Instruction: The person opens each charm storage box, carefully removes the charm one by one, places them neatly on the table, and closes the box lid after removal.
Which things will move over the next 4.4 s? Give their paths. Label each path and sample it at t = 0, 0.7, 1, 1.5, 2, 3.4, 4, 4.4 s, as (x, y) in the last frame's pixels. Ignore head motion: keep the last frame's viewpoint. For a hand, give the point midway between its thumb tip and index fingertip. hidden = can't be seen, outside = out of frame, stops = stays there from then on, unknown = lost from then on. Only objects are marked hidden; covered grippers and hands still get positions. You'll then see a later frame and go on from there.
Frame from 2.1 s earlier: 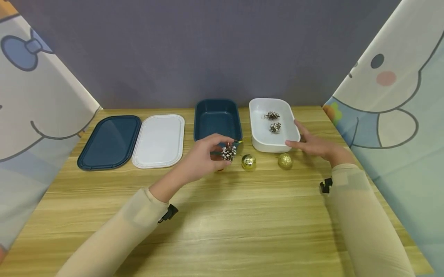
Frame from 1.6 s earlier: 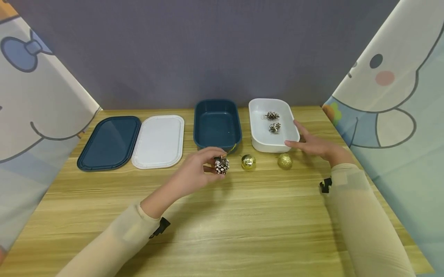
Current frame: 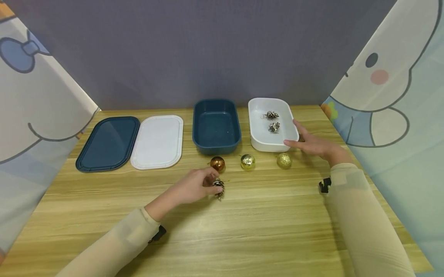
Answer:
left hand: (219, 188) (227, 188) (227, 189) (220, 190) (219, 190) (218, 173) (245, 135) (263, 120)

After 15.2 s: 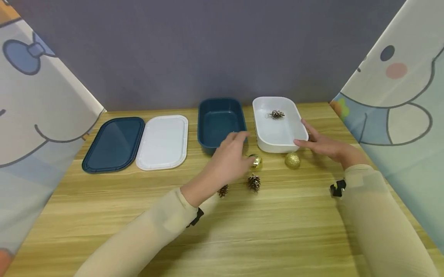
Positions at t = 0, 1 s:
left hand: (253, 146) (264, 110)

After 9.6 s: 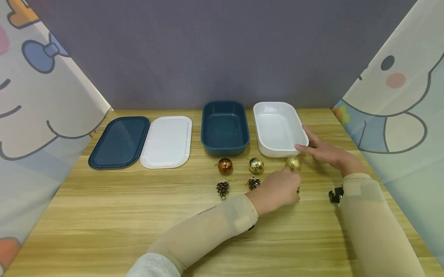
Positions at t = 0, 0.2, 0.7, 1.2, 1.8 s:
left hand: (301, 196) (301, 194) (303, 186) stops

